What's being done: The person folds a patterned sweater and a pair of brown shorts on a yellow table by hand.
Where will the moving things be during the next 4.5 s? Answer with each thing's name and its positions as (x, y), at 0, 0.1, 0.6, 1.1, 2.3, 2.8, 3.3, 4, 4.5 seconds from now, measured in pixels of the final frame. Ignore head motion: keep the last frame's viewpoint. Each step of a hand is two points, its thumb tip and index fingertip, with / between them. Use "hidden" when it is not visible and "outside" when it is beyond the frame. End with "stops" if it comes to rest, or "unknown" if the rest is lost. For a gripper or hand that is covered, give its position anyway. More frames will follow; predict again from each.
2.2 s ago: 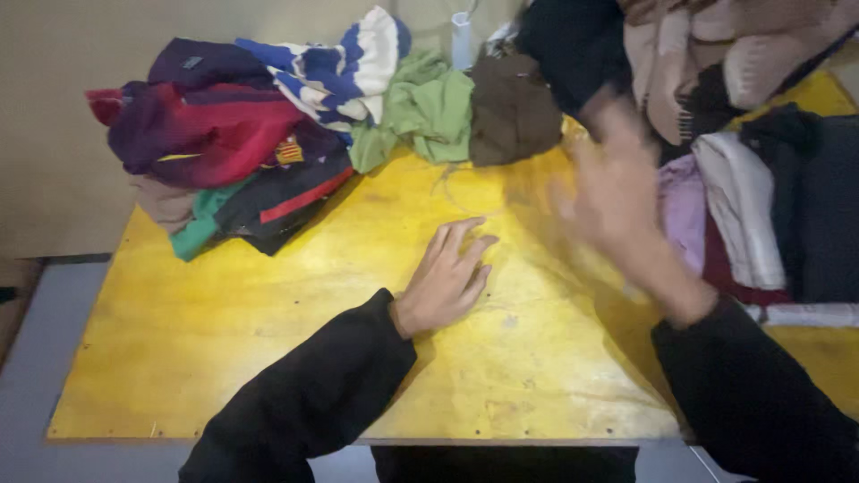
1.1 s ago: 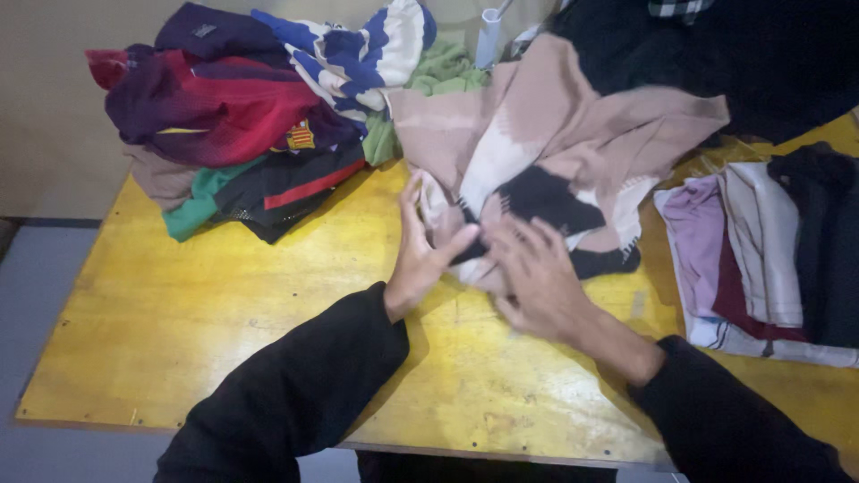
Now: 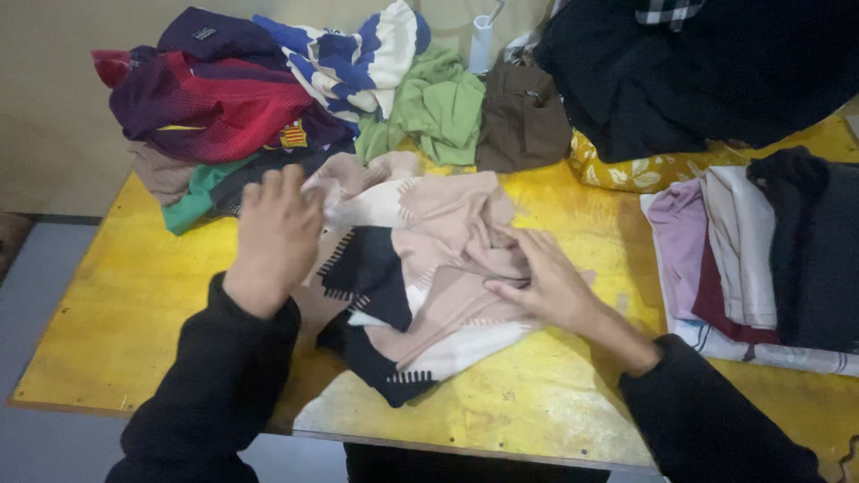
beige, white and black zigzag sweater: (409, 268) (414, 277) (458, 342) (428, 162) (457, 313) (442, 232) (449, 274) (467, 320) (492, 326)
left hand: (314, 217)/(314, 197) (385, 247)/(380, 199) (478, 368)/(554, 240) (150, 38)/(120, 6) (363, 340)/(392, 270) (235, 28)/(210, 19) (442, 327)/(423, 245) (461, 331)/(501, 264) (377, 309)/(368, 257)
right hand: (489, 290)/(493, 225) (487, 287)/(490, 239) (546, 353)/(528, 353) (672, 141)/(697, 66) (558, 333)/(502, 244) (653, 68)/(644, 20) (512, 257)/(485, 222) (461, 204)/(450, 161) (563, 225)/(572, 203)

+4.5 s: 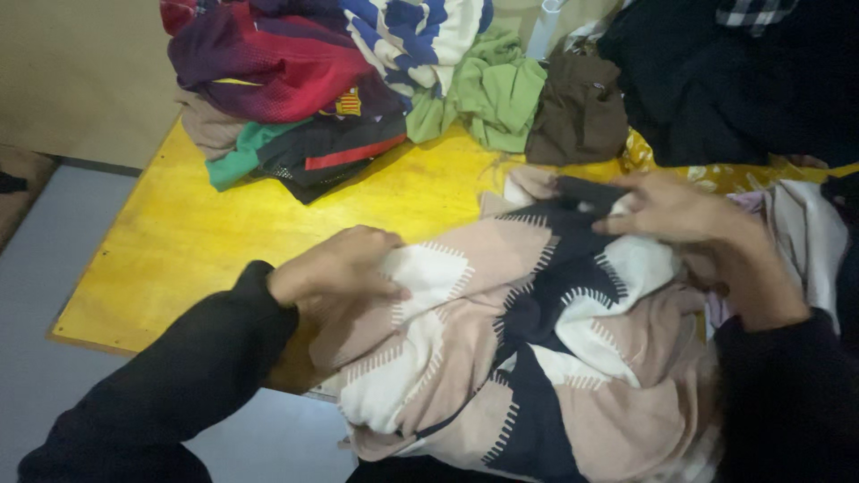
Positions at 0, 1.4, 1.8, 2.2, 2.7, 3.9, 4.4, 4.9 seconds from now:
beige, white and black zigzag sweater: (523, 329) (478, 253) (480, 253) (479, 254) (481, 250) (480, 230) (474, 231) (486, 216)
left hand: (404, 297)/(398, 242) (494, 220)/(480, 183) (499, 232)/(494, 183) (500, 233)/(501, 181) (499, 214)/(502, 171) (495, 211)/(506, 167) (421, 258)/(409, 198) (415, 207)/(423, 177)
right hand: (605, 231)/(615, 209) (609, 54)/(637, 19) (679, 17)/outside (571, 118)/(587, 64) (555, 295)/(545, 256) (606, 321)/(575, 264) (605, 276)/(588, 262) (582, 289)/(593, 254)

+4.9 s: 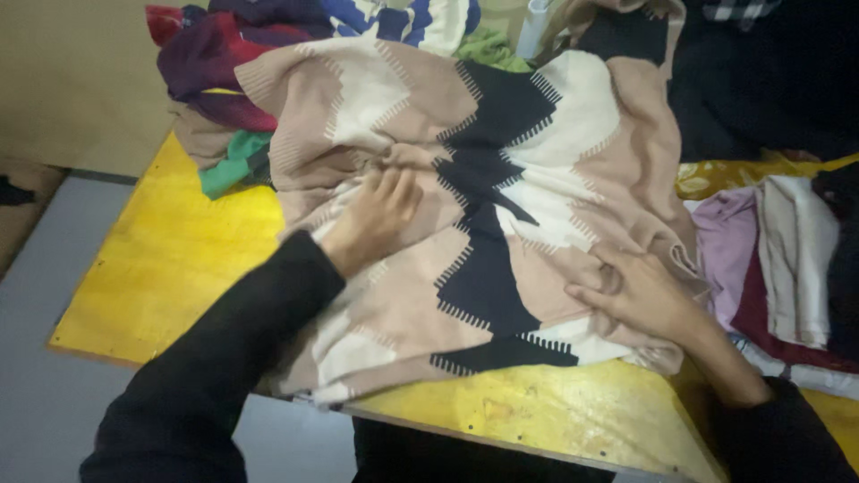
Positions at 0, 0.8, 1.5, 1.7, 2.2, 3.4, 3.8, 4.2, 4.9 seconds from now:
beige, white and black zigzag sweater: (476, 221) (474, 222) (471, 221) (479, 216) (469, 188) (482, 203) (478, 201) (473, 200) (470, 197)
left hand: (405, 214)/(411, 185) (387, 311)/(391, 240) (339, 112)/(341, 66) (335, 79)/(330, 44) outside (464, 326)/(482, 266) (469, 311)/(473, 250) (415, 308)/(451, 261) (465, 79)/(470, 44)
right hand: (571, 293)/(582, 258) (579, 317)/(591, 268) (580, 179)/(585, 169) (609, 65)/(635, 16) (603, 68)/(627, 62) (546, 296)/(541, 253) (580, 317)/(575, 259) (596, 277)/(600, 263) (623, 252)/(603, 233)

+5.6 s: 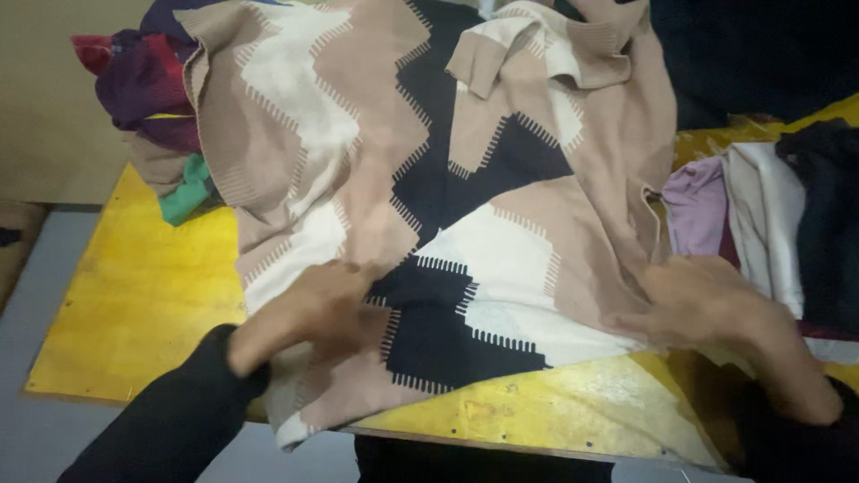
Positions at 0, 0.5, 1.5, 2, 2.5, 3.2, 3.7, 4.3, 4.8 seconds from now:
beige, white and black zigzag sweater: (436, 208) (439, 209) (432, 203) (428, 207) (428, 199) (438, 198) (428, 191) (420, 192) (417, 180)
left hand: (385, 342)/(376, 262) (271, 317)/(279, 277) (192, 296)/(192, 284) (148, 290)/(157, 277) (363, 248)/(357, 235) (368, 268)/(362, 229) (431, 318)/(432, 258) (376, 290)/(365, 239) (423, 227)/(401, 194)
right hand: (613, 314)/(647, 283) (619, 297)/(648, 312) (650, 300)/(623, 262) (653, 292)/(625, 262) (544, 192)/(566, 133) (627, 104)/(655, 91) (519, 284)/(507, 240) (556, 264)/(550, 208) (538, 270)/(534, 216)

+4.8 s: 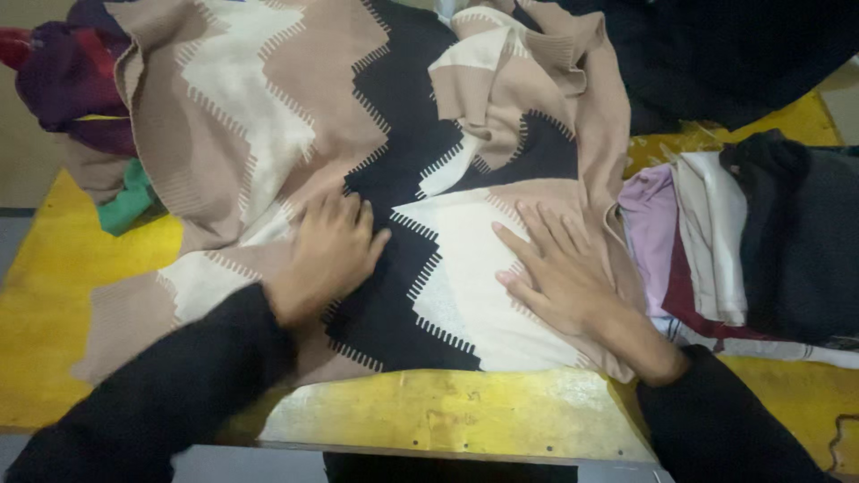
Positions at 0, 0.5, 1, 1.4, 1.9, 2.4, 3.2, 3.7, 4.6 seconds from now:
beige, white and black zigzag sweater: (383, 188) (414, 184) (408, 198) (402, 198) (401, 203) (397, 203) (387, 208) (386, 210) (395, 207)
left hand: (389, 236)/(367, 203) (486, 67)/(486, 55) (387, 206)/(409, 212) (319, 341)/(325, 313) (220, 317)/(248, 294) (358, 332)/(369, 307) (254, 358)/(272, 291) (144, 343)/(150, 322) (402, 357)/(418, 290)
right hand: (503, 278)/(498, 224) (507, 279)/(502, 224) (509, 282)/(508, 227) (547, 254)/(554, 246) (562, 270)/(566, 244) (558, 286)/(557, 244) (568, 327)/(536, 258) (585, 321)/(554, 270) (478, 347)/(454, 289)

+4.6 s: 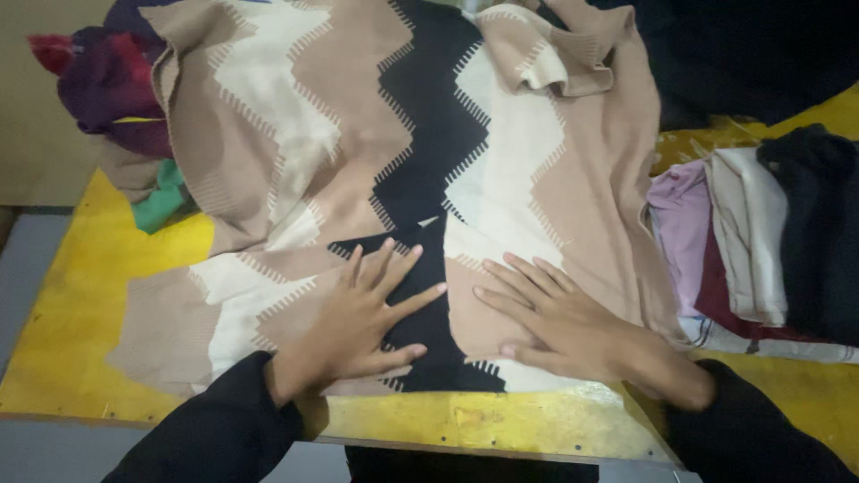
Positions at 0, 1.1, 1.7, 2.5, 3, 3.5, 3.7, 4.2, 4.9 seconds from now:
beige, white and black zigzag sweater: (416, 201) (427, 206) (423, 235) (428, 284) (428, 286) (422, 291) (424, 292) (433, 289) (443, 290)
right hand: (501, 344)/(476, 285) (600, 41)/(604, 5) (834, 63)/(812, 34) (559, 218)/(569, 181) (567, 208)/(577, 176) (536, 274)/(527, 230) (532, 313)/(511, 255) (528, 327)/(528, 315) (643, 178)/(645, 161)

